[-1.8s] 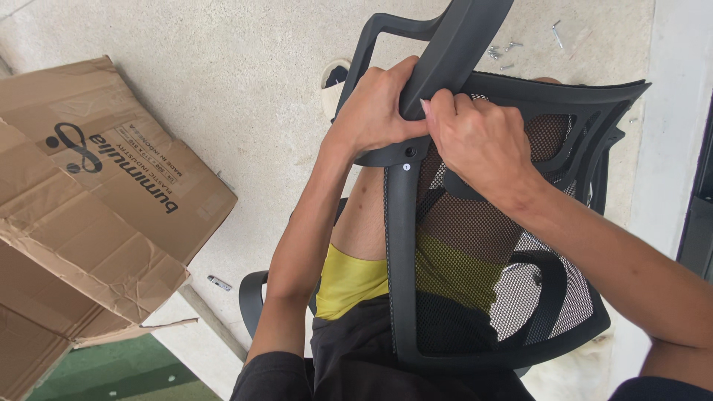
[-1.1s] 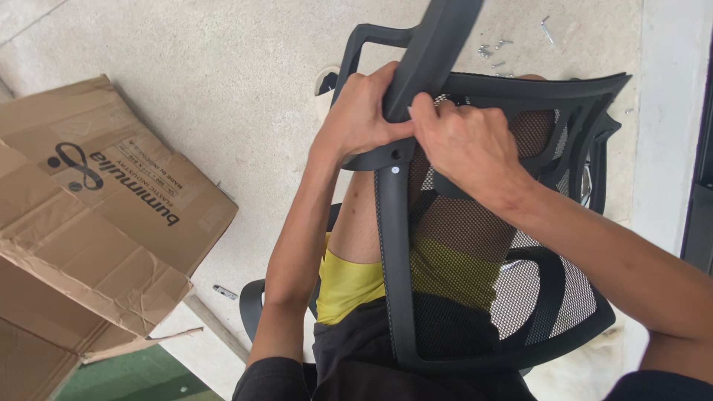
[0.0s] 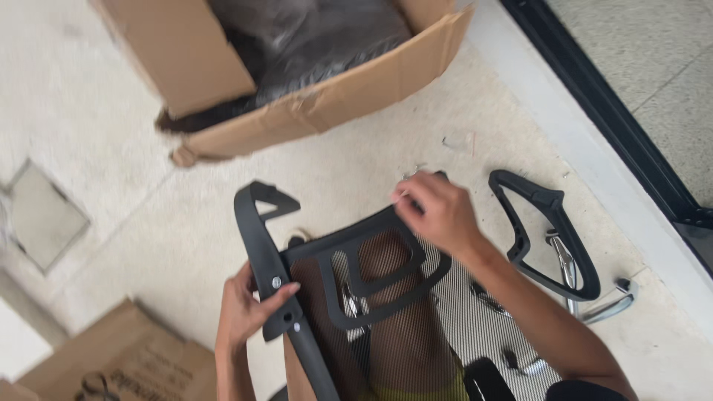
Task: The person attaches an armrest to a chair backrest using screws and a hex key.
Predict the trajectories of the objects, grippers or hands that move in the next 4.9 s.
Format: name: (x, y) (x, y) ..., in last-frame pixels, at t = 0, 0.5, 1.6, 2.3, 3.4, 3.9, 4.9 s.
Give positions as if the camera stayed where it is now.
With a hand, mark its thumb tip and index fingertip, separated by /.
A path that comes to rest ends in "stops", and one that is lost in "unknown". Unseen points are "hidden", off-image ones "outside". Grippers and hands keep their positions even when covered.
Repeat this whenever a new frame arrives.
black plastic armrest: (260, 243) (237, 222) (246, 203) (258, 199) (269, 265) (271, 274) (275, 265)
black mesh chair backrest: (401, 323) (392, 283) (382, 229) (385, 233) (364, 387) outside (379, 395)
silver hex key: (446, 141) (446, 141) hidden hidden (227, 351) (208, 398) (211, 395)
silver screw: (276, 283) (258, 261) (268, 237) (276, 235) (252, 323) (242, 351) (243, 344)
left hand: (295, 289)/(276, 278) (279, 268)/(263, 261) (289, 237)/(280, 230) (295, 236)/(284, 225) (289, 316)/(273, 286) (292, 323)/(277, 294) (293, 316)/(282, 284)
right hand: (398, 193)/(401, 193) (441, 166)/(444, 157) (455, 155)/(458, 146) (449, 158)/(453, 155) (281, 310)/(274, 302) (258, 350)/(246, 348) (260, 358)/(268, 351)

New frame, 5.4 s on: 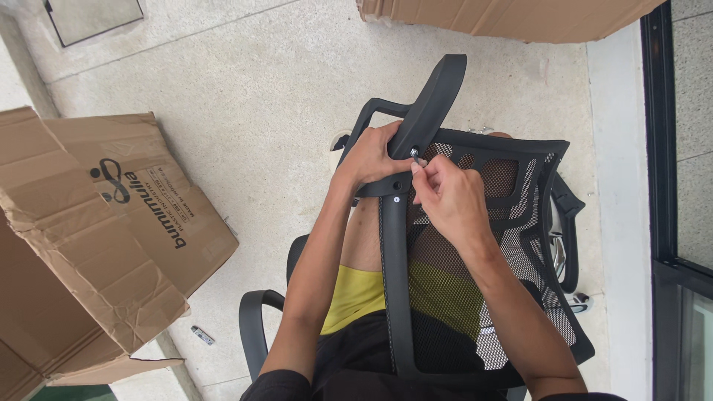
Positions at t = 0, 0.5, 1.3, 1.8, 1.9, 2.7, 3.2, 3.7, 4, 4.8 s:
silver hex key: (419, 162) (423, 167) (426, 153) (427, 150) (427, 149) (422, 146) (429, 142) (416, 155) stops
right hand: (415, 170)/(421, 182) (429, 184)/(417, 175) (436, 149)/(440, 159) (429, 147)/(438, 178) (420, 150)/(421, 181) (422, 146)/(435, 153) (424, 154)/(417, 146) (414, 145)/(414, 144) (410, 144)/(413, 141) (420, 143)/(416, 143)

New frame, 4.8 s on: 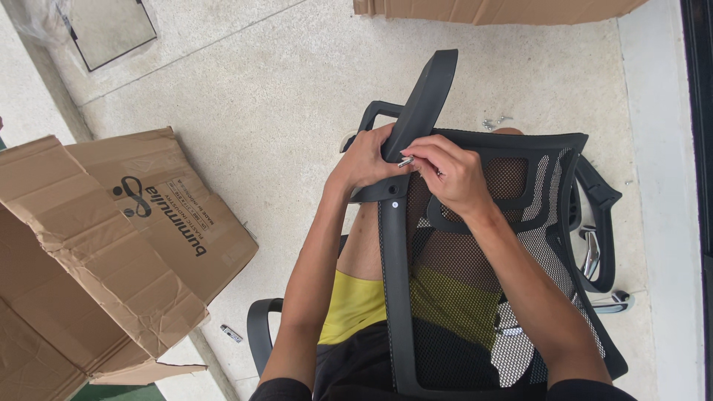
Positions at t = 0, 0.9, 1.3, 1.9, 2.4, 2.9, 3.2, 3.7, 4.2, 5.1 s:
black plastic armrest: (420, 114) (421, 114) (416, 117) (420, 117) (421, 115) (422, 115) (421, 116) (419, 118) (415, 117) (421, 66)
black mesh chair backrest: (481, 256) (482, 254) (461, 258) (468, 260) (472, 256) (474, 259) (476, 260) (478, 258) (481, 258) (500, 198)
silver hex key: (404, 163) (411, 150) (416, 155) (416, 157) (415, 159) (416, 161) (414, 161) (415, 162) (414, 152) (411, 128)
silver screw: hidden (407, 154) (407, 155) (404, 158) (405, 156) (407, 157) (406, 157) (408, 158) (403, 156) (407, 115)
left hand: (418, 164)/(407, 143) (421, 170)/(409, 144) (416, 171)/(404, 147) (419, 171)/(410, 144) (419, 170)/(406, 145) (421, 171)/(407, 145) (418, 172)/(407, 147) (420, 170)/(402, 150) (413, 172)/(409, 152) (413, 127)/(412, 94)
right hand: (410, 155)/(406, 154) (420, 151)/(442, 169) (421, 143)/(453, 168) (424, 141)/(430, 183) (423, 151)/(430, 187) (425, 157)/(445, 149) (420, 156)/(451, 151) (415, 162)/(444, 163) (436, 132)/(434, 153) (414, 136)/(420, 134)

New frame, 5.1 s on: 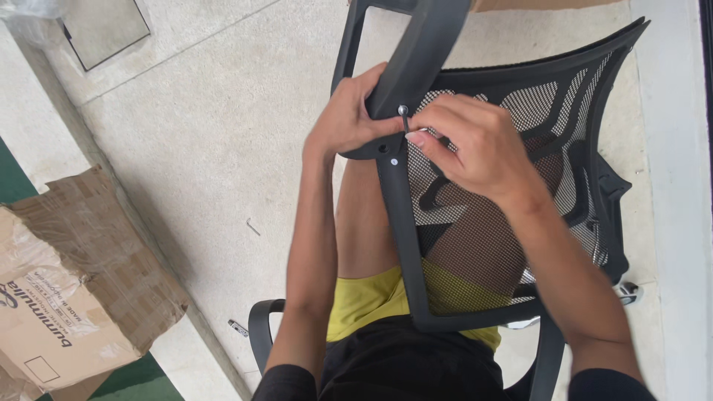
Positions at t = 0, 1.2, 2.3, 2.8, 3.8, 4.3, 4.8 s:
black plastic armrest: (417, 58) (411, 55) (416, 31) (442, 34) (434, 44) (438, 42) (436, 47)
black mesh chair backrest: (501, 195) (521, 186) (516, 180) (499, 178) (498, 176) (504, 177) (500, 185)
silver hex key: (407, 125) (421, 138) (422, 123) (445, 123) (435, 110) (447, 106) (442, 108)
silver screw: (402, 110) (406, 112) (414, 99) (434, 96) (426, 94) stops
left hand: (409, 122)/(408, 88) (412, 130)/(390, 104) (434, 107)/(403, 83) (444, 111)/(415, 83) (448, 100)/(413, 87) (445, 102)/(415, 90) (443, 105)/(413, 91)
right hand: (410, 133)/(416, 130) (418, 144)/(401, 131) (413, 135)/(427, 105) (427, 128)/(429, 109) (432, 121)/(475, 127) (441, 102)/(466, 144) (460, 117)/(457, 127)

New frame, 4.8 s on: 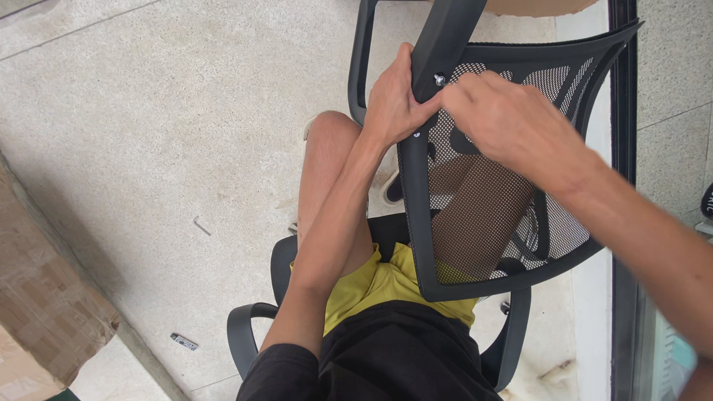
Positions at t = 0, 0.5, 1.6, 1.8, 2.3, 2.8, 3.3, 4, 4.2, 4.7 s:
black plastic armrest: (446, 31) (445, 30) (442, 52) (439, 53) (440, 50) (439, 44) stops
black mesh chair backrest: (499, 165) (501, 160) (509, 137) (513, 136) (510, 140) (510, 138) (513, 139) (512, 133) stops
silver hex key: (456, 89) (451, 91) (454, 91) (451, 93) (440, 105) (499, 98) (474, 109) (444, 81) stops
right hand: (470, 99)/(468, 109) (450, 96)/(474, 121) (463, 100)/(457, 122) (457, 109)/(443, 135) (457, 112)/(450, 153) (482, 102)/(476, 95) (468, 99)/(453, 93) (452, 81)/(441, 81) (451, 81)/(438, 78) (451, 81)/(440, 84)

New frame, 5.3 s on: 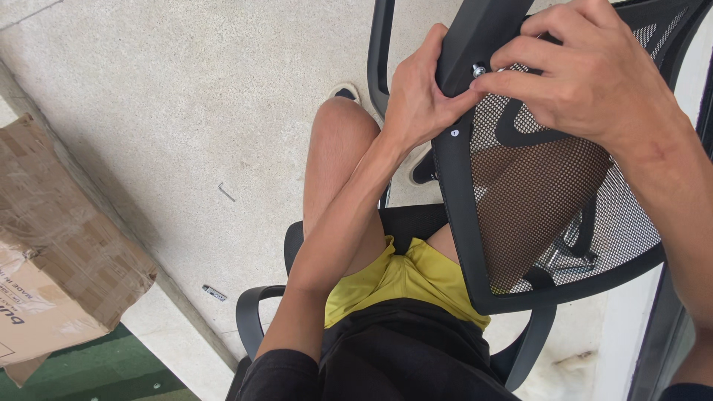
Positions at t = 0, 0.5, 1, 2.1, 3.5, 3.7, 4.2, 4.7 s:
black plastic armrest: (483, 28) (479, 28) (478, 27) (478, 24) (475, 31) (472, 30) (468, 42) (465, 45)
black mesh chair backrest: (563, 147) (569, 142) (556, 153) (583, 153) (581, 155) (584, 151) stops
silver hex key: (488, 75) (483, 81) (483, 84) (476, 26) (481, 92) (480, 81) (473, 96) (470, 100)
silver screw: (479, 70) (476, 71) (474, 73) hidden (470, 80) (470, 72) (471, 84) (469, 86)
left hand: (483, 83)/(454, 58) (484, 83)/(445, 66) (487, 85)/(447, 65) (484, 81)/(449, 68) (480, 86)/(443, 67) (480, 85)/(445, 66) (461, 78)/(442, 84) (460, 75)/(445, 82)
right hand: (532, 59)/(487, 84) (478, 85)/(493, 85) (485, 101)/(480, 95) (477, 44)/(490, 57) (494, 90)/(492, 114) (490, 85)/(486, 119) (479, 103)/(463, 142) (473, 110)/(454, 146)

